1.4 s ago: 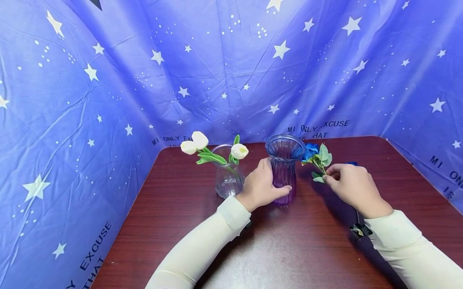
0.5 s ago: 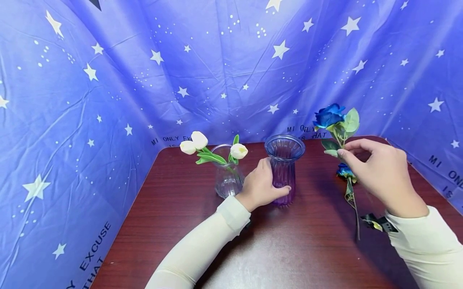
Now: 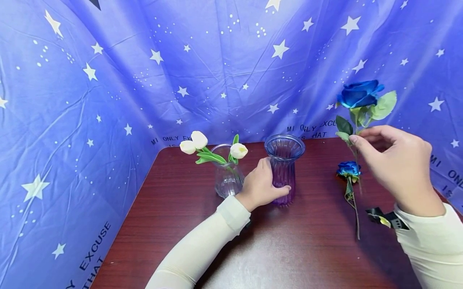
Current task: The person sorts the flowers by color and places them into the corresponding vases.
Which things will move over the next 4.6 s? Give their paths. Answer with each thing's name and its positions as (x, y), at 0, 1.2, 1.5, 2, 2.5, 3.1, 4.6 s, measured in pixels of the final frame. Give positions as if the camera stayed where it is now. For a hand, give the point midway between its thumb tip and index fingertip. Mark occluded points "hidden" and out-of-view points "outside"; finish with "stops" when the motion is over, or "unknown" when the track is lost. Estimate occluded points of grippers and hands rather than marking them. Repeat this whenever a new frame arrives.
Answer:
blue rose with leafy stem: (357, 125) (403, 104) (405, 99) (387, 101) (363, 110) (334, 123) (293, 142)
right hand: (363, 136) (394, 109) (400, 104) (381, 108) (359, 117) (335, 130) (300, 146)

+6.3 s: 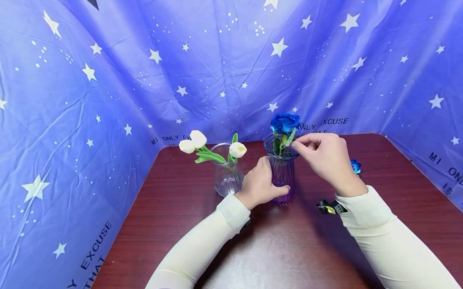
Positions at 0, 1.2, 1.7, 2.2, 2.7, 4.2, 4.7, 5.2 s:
blue rose with leafy stem: (356, 169) (356, 169) (356, 169) (356, 169) (351, 189) (351, 189) (351, 187) (356, 179)
left hand: (286, 173) (285, 173) (285, 175) (283, 175) (283, 178) (282, 182) (287, 176) (287, 177)
right hand: (299, 143) (336, 158) (351, 168) (360, 173) (359, 182) (357, 191) (358, 189) (364, 178)

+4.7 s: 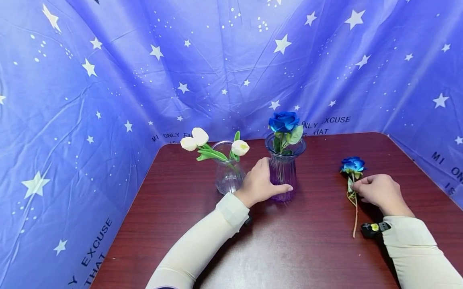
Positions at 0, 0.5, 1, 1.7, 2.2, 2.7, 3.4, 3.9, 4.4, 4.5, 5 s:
blue rose with leafy stem: (354, 186) (359, 179) (364, 170) (363, 155) (367, 143) (368, 131) (374, 111) (377, 98) (359, 105) (353, 108) (332, 119)
right hand: (360, 188) (366, 177) (370, 166) (371, 153) (379, 139) (380, 126) (387, 104) (394, 93) (374, 99) (368, 102) (344, 114)

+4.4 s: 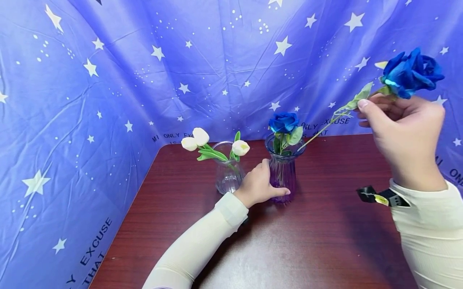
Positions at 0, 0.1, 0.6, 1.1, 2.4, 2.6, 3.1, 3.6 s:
blue rose with leafy stem: (359, 105) (352, 109) (332, 120) (314, 130) (294, 147) (293, 149) (292, 151) (290, 155)
right hand: (373, 100) (368, 102) (343, 115) (324, 129) (311, 144) (315, 137) (313, 137) (310, 142)

